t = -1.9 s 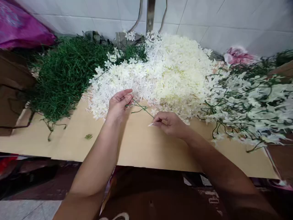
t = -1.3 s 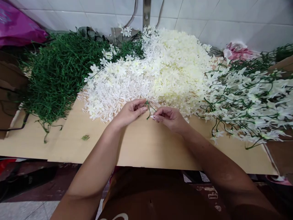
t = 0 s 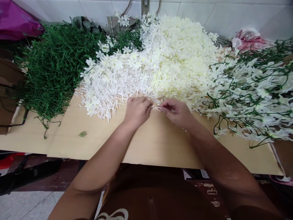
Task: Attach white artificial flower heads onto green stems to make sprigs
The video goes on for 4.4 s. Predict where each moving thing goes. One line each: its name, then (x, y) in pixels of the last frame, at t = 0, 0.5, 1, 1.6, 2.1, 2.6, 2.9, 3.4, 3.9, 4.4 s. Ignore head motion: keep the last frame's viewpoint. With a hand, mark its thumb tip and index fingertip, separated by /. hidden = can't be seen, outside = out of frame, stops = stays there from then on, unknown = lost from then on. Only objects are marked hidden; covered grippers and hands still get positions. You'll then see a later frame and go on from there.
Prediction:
green branched stem: hidden hidden hidden hidden hidden hidden hidden hidden (145, 104) (144, 121)
white flower head: (155, 104) (158, 103) (160, 105) (159, 104) (158, 107) (160, 105) (158, 105) (160, 105) (159, 108) (161, 108)
left hand: (150, 107)/(152, 107) (162, 103)/(155, 104) (164, 105)/(158, 104) (161, 105)/(156, 103) (164, 108)/(157, 108) (163, 108)/(156, 104) (162, 104)/(155, 105) (149, 111)/(144, 112) (144, 110)/(144, 112) (153, 107)/(148, 109)
right hand: (160, 109)/(160, 111) (162, 105)/(164, 109) (163, 106)/(164, 110) (161, 105)/(161, 107) (159, 108)/(160, 112) (159, 105)/(161, 107) (157, 106)/(161, 106) (158, 106)/(161, 107) (158, 107)/(158, 105) (159, 107)/(161, 108)

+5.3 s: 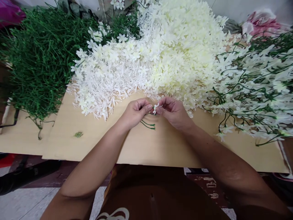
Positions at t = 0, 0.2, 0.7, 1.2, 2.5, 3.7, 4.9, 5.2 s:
green branched stem: (145, 123) (145, 123) (144, 123) (144, 124) (146, 122) (135, 120) stops
white flower head: (156, 109) (155, 110) (154, 113) (157, 109) (155, 112) (147, 112) stops
white flower head: hidden hidden hidden hidden hidden hidden (144, 85) (142, 92)
left hand: (159, 106)/(150, 112) (159, 108)/(149, 112) (155, 111)/(148, 114) (161, 107)/(151, 117) (163, 109)/(149, 118) (139, 99)/(143, 100) (140, 87)/(141, 82) (139, 92)/(139, 89)
right hand: (155, 109)/(158, 107) (153, 111)/(158, 109) (149, 114)/(158, 112) (156, 109)/(158, 108) (153, 119)/(159, 112) (153, 93)/(150, 94) (156, 96)/(153, 99) (152, 98)/(153, 97)

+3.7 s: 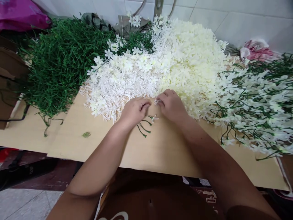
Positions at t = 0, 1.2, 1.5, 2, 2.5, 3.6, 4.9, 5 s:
white flower head: hidden (153, 93) (151, 99) (149, 97) (156, 101) stops
left hand: (147, 105)/(151, 107) (149, 95)/(150, 90) (149, 98)/(148, 96) (146, 97)/(146, 96) (152, 101)/(154, 99) stops
right hand: (161, 101)/(157, 101) (163, 104)/(160, 106) (160, 105)/(162, 105) (156, 101)/(159, 105) (159, 107)/(166, 111) (159, 101)/(163, 106) (159, 100)/(157, 104) (159, 100)/(158, 104)

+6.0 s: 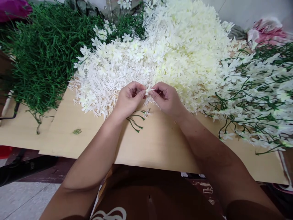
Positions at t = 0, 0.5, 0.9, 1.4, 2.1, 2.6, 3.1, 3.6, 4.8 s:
green branched stem: (135, 120) (135, 120) (143, 126) (143, 108) (141, 112) (140, 114) (139, 114) (142, 110) (138, 114)
white flower head: (147, 113) (147, 113) (147, 112) (160, 106) hidden hidden hidden (148, 105) (143, 107)
white flower head: (148, 91) (148, 97) (148, 101) (150, 95) (148, 100) (146, 104) (145, 101) (149, 99) (146, 96)
left hand: (149, 91)/(144, 91) (141, 106)/(143, 107) (139, 116)/(142, 118) (151, 101)/(144, 101) (151, 100)/(143, 104) (148, 102)/(141, 106) (150, 103)/(143, 106) (149, 101)/(147, 102) (150, 97)/(144, 100)
right hand: (147, 92)/(153, 96) (144, 94)/(149, 94) (144, 101)/(150, 99) (150, 97)/(151, 97) (144, 102)/(153, 101) (142, 108)/(152, 105) (142, 103)/(148, 104) (146, 102)/(151, 97) (145, 97)/(149, 98)

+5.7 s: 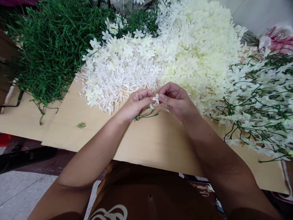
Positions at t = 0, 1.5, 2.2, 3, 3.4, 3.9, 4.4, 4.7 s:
green branched stem: (146, 114) (150, 120) (153, 106) (150, 107) stops
white flower head: (156, 98) (150, 107) (160, 95) (157, 96) (156, 101) (154, 100) stops
left hand: (159, 99)/(153, 101) (154, 111)/(157, 100) (161, 97)/(154, 104) (160, 94)/(151, 104) (160, 95)/(149, 107) (158, 95)/(149, 105) (158, 97)/(149, 107) (160, 94)/(150, 104)
right hand: (158, 96)/(162, 97) (147, 107)/(152, 108) (159, 97)/(162, 95) (153, 99)/(160, 97) (152, 105)/(159, 101) (151, 104)/(158, 101) (149, 106)/(159, 102) (150, 103)/(158, 100)

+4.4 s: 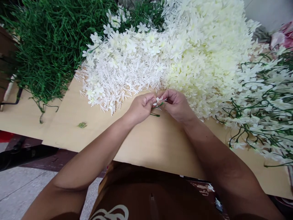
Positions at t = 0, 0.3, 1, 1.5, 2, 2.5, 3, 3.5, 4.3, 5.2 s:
green branched stem: (155, 111) (154, 111) (155, 109) (155, 110) (155, 111) (155, 112) (150, 105) (142, 107) (138, 110) (138, 110)
white flower head: (158, 101) (158, 99) (160, 99) (160, 98) (159, 102) (159, 101) (156, 99) (148, 98) (149, 102) hidden
left hand: (162, 98)/(153, 107) (166, 95)/(153, 105) (164, 93)/(155, 104) (166, 95)/(153, 106) (166, 99)/(152, 108) (165, 97)/(151, 107) (158, 92)/(151, 102) (151, 92)/(149, 91) (148, 84)/(150, 83) (173, 87)/(161, 85)
right hand: (154, 107)/(163, 103) (155, 104)/(163, 100) (159, 102)/(161, 98) (157, 102)/(164, 100) (155, 106)/(164, 102) (154, 103)/(162, 100) (159, 107)/(158, 107) (166, 99)/(164, 98) (182, 89)/(177, 90) (179, 85)/(180, 86)

